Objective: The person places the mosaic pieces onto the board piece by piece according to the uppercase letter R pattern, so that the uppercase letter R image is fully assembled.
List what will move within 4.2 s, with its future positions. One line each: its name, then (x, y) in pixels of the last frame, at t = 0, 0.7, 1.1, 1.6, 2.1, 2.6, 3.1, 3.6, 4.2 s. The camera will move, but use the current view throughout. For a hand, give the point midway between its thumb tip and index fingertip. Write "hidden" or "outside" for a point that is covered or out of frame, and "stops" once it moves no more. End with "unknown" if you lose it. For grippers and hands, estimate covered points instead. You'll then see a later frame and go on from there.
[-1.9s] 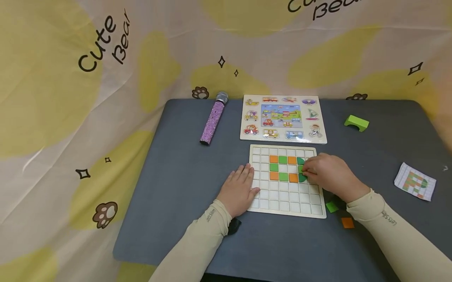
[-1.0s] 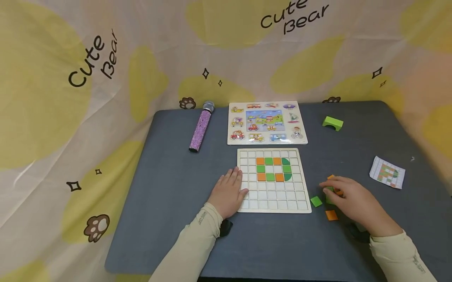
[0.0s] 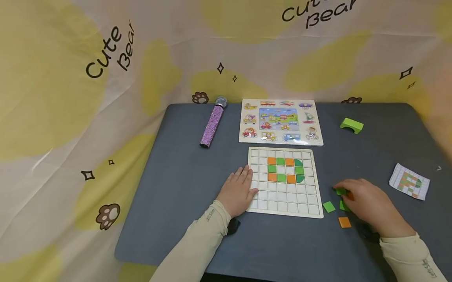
green square tile: (340, 191) (281, 189) (272, 187) stops
orange square tile: (348, 184) (348, 184) (348, 184) (348, 184) (348, 184) (348, 184) (348, 184) (348, 186) (289, 190)
right hand: (336, 193) (277, 193) (271, 193) (272, 192) (272, 195) (317, 192) (344, 185) (342, 185) (286, 195)

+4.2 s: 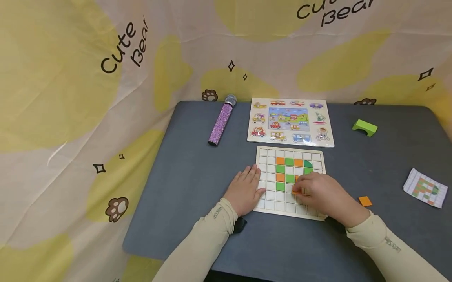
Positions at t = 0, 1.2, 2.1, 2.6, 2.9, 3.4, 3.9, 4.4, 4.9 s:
orange square tile: (365, 201) hidden (364, 199) (364, 201) (364, 201) (361, 200) (338, 195) (286, 196) (278, 196)
right hand: (293, 196) (324, 189) (356, 201) (357, 204) (360, 204) (357, 203) (337, 201) (286, 204) (278, 203)

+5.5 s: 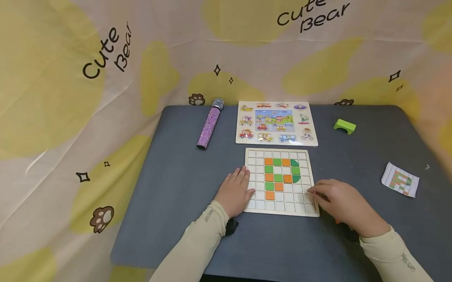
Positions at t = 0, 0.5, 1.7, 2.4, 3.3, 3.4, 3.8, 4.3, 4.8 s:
green square tile: (341, 204) (341, 205) (289, 197) stops
green square tile: (325, 205) (325, 205) (325, 205) (325, 205) (324, 202) (317, 200) (276, 205) (271, 205) (271, 205)
right hand: (307, 197) (336, 208) (285, 196) (317, 199) (322, 208) (316, 205) (277, 210) (279, 212) (333, 221)

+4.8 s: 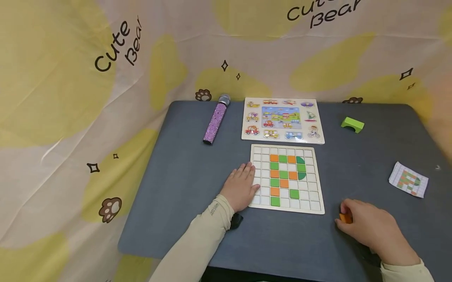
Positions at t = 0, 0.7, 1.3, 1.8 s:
orange square tile: (345, 218) (309, 205) (303, 203) (302, 203)
right hand: (337, 219) (307, 213) (292, 205) (288, 207)

